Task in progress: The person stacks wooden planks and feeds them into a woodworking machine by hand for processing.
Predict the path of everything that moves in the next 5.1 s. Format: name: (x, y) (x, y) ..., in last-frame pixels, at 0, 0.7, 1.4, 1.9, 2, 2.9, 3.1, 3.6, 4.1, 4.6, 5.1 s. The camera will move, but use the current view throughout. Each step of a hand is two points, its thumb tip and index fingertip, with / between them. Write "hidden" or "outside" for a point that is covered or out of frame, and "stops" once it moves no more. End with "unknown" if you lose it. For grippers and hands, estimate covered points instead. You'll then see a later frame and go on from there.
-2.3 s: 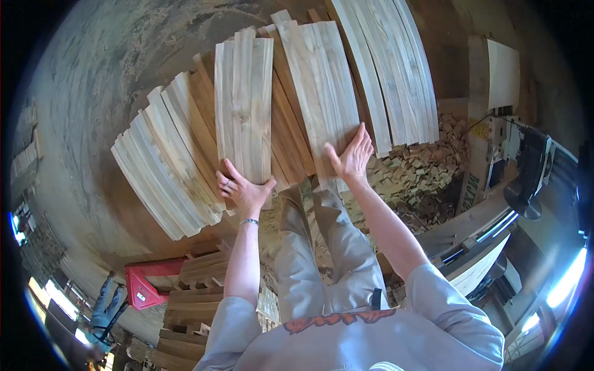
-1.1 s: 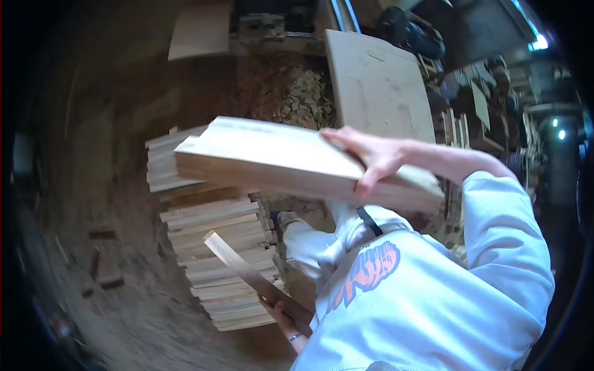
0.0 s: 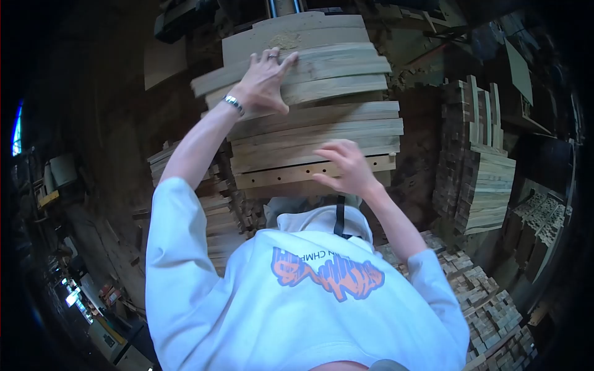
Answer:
bundle of pale wooden planks: (297, 77) (314, 93) (314, 93) (314, 94) (313, 93) (311, 93) (310, 92) (306, 93) (305, 92) (308, 83) (299, 24)
bundle of pale wooden planks: (316, 136) (316, 146) (311, 147) (310, 146) (311, 142) (311, 142) (311, 142) (311, 142) (311, 142) (311, 133) (300, 59)
wooden sliding saw table: (306, 104) (306, 104) (306, 104) (306, 104) (306, 104) (306, 104) (306, 104) (306, 104) (306, 104) (302, 99) (293, 30)
left hand: (282, 105)/(293, 50) (232, 166)/(235, 161) (228, 152)/(234, 148) (222, 133)/(232, 129) (224, 128)/(233, 126) (224, 113)/(227, 114) (222, 108)/(226, 108) (221, 96)/(225, 97) (219, 96)/(225, 95) (311, 75)/(299, 59) (295, 6)/outside
right hand: (319, 178)/(320, 154) (401, 134)/(395, 133) (393, 125)/(390, 125) (389, 113)/(388, 116) (395, 101)/(392, 106) (379, 78)/(380, 83) (381, 75)/(381, 79) (381, 66)/(377, 68) (380, 64)/(382, 64) (294, 162)/(306, 138) (281, 72)/(291, 53)

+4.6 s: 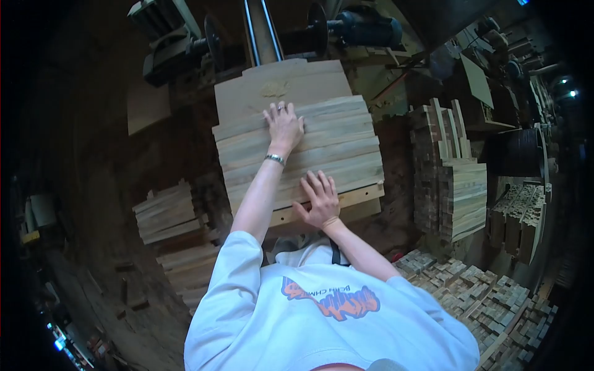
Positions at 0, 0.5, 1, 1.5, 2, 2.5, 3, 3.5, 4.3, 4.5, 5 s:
bundle of pale wooden planks: (295, 128) (281, 69) (271, 31) (263, 18) (258, 6) (264, 26) (286, 96) (299, 117) (297, 118) (290, 118) (377, 129)
bundle of pale wooden planks: (304, 174) (289, 106) (276, 52) (265, 38) (262, 21) (271, 45) (294, 136) (309, 183) (313, 171) (334, 188) (444, 232)
wooden sliding saw table: (295, 144) (282, 82) (273, 38) (264, 28) (260, 14) (266, 35) (287, 110) (291, 142) stops
left hand: (303, 121)/(291, 106) (281, 54)/(273, 45) (268, 14)/(262, 9) (265, 5)/(262, 0) outside (270, 12)/(263, 6) (293, 86)/(287, 71) (299, 134)/(293, 107) (283, 143)/(293, 97) (276, 137)/(286, 96) (384, 132)/(376, 123)
right hand: (296, 202)/(305, 179) (276, 119)/(284, 100) (262, 61)/(271, 47) (259, 45)/(266, 30) (254, 28)/(264, 11) (257, 57)/(270, 36) (283, 163)/(296, 133) (335, 110)/(358, 104) (323, 193)/(300, 144) (343, 213)/(326, 165) (466, 250)/(441, 219)

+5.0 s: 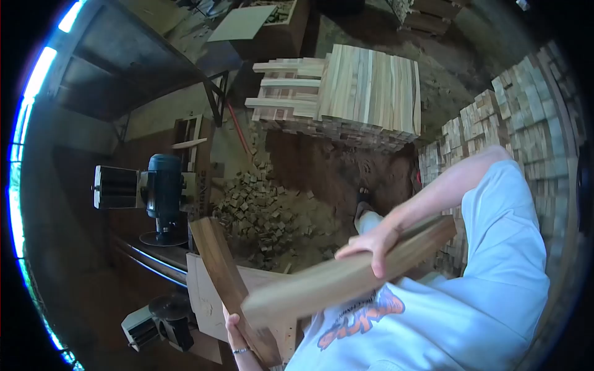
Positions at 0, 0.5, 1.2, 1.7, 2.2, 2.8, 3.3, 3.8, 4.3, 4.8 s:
bundle of pale wooden planks: (232, 288) (282, 127) (326, 75) (311, 76) (322, 76) stops
bundle of pale wooden planks: (348, 274) (374, 71) (399, 90) (402, 94) (333, 58) (316, 67) (300, 65) (317, 61) (327, 73) (327, 73)
left hand: (231, 295)/(230, 276) (275, 140)/(274, 134) (322, 78)/(320, 82) (313, 82)/(304, 81) (326, 64)/(318, 66) (313, 76)/(309, 81) (302, 81)/(291, 79) (295, 96)/(298, 105) (310, 129)/(304, 133) (406, 170)/(404, 169)
right hand: (380, 275)/(337, 259) (396, 84)/(376, 73) (385, 96)/(411, 88) (390, 93)/(415, 91) (332, 72)/(336, 83) (408, 79)/(425, 83) (409, 91)/(423, 102) (407, 88)/(422, 97) (386, 241)/(381, 249) (374, 274)/(366, 274)

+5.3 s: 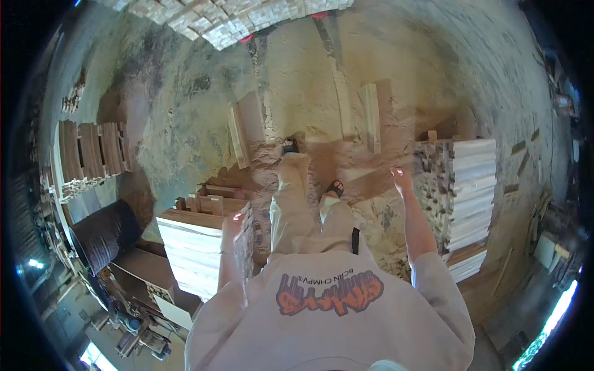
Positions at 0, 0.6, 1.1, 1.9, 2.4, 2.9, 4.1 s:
bundle of curved wooden planks: (465, 265) (465, 265) (465, 265) (465, 265) (465, 265) (471, 258) (488, 249)
bundle of curved wooden planks: (469, 274) (469, 274) (469, 274) (469, 274) (469, 274) (467, 278) (430, 345)
left hand: (242, 216)/(241, 214) (271, 157)/(269, 157) (324, 150)/(322, 144) (446, 194)/(446, 187) (466, 215)/(467, 210) (464, 266)/(478, 252) (498, 254)/(493, 244)
right hand: (392, 169)/(395, 171) (375, 179)/(382, 178) (332, 267)/(328, 266) (441, 274)/(430, 287) (458, 258)/(451, 277) (462, 276)/(460, 288) (418, 345)/(417, 356)

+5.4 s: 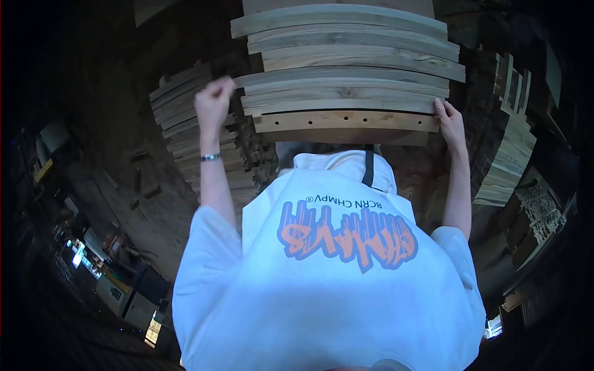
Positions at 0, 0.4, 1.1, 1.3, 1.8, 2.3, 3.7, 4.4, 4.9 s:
bundle of curved wooden planks: (345, 42) (345, 42) (345, 42) (343, 38) (342, 40) (343, 39) (349, 9) outside hidden
bundle of curved wooden planks: (343, 93) (343, 92) (343, 91) (343, 93) (343, 93) (343, 93) (350, 61) outside outside
wooden sliding saw table: (342, 54) (342, 54) (342, 54) (342, 54) (342, 54) (342, 54) (343, 14) outside hidden
left hand: (232, 82)/(232, 79) (246, 103)/(248, 95) (228, 80)/(237, 75) (236, 68)/(241, 67) (235, 50)/(240, 49) (235, 45)/(240, 42) (357, 8)/outside unknown
right hand: (435, 100)/(431, 106) (442, 101)/(434, 98) (462, 69)/(451, 66) (441, 69)/(436, 66) (448, 53)/(438, 51) (439, 54)/(434, 54) (335, 83)/(353, 62) outside unknown

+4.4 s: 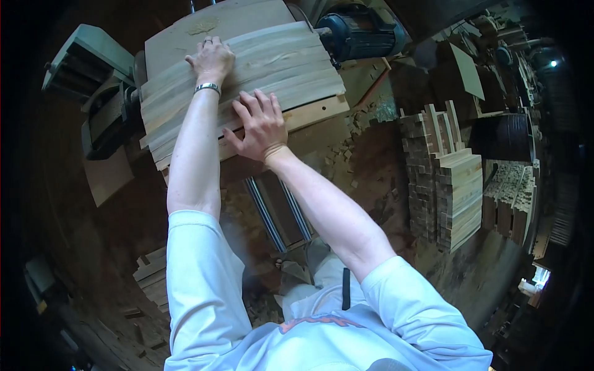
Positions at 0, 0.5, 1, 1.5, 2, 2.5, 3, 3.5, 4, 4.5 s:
bundle of curved wooden planks: (232, 65) (224, 41) (217, 22) (229, 63) (272, 183) (283, 205) (282, 210) (452, 234) (477, 210) (465, 149)
bundle of curved wooden planks: (248, 108) (235, 74) (226, 44) (243, 104) (293, 239) (293, 239) (325, 252) (454, 257) (473, 227) (467, 205)
wooden sliding saw table: (234, 72) (227, 48) (221, 27) (231, 70) (271, 179) (282, 205) (282, 205) (282, 205) (282, 205) hidden
left hand: (225, 45)/(216, 41) (214, 23)/(209, 20) (209, 5)/(203, 1) (223, 48)/(216, 43) (291, 188)/(282, 163) (303, 240)/(291, 202) (283, 246)/(277, 184) (465, 298)/(458, 233) (498, 227)/(480, 198) (479, 155)/(465, 142)
right hand: (228, 131)/(238, 102) (213, 95)/(225, 62) (202, 62)/(218, 31) (222, 131)/(239, 89) (316, 226)/(339, 197) (338, 222)/(360, 190) (344, 264)/(328, 248) (455, 274)/(468, 252) (468, 238)/(476, 237) (462, 204)/(470, 217)

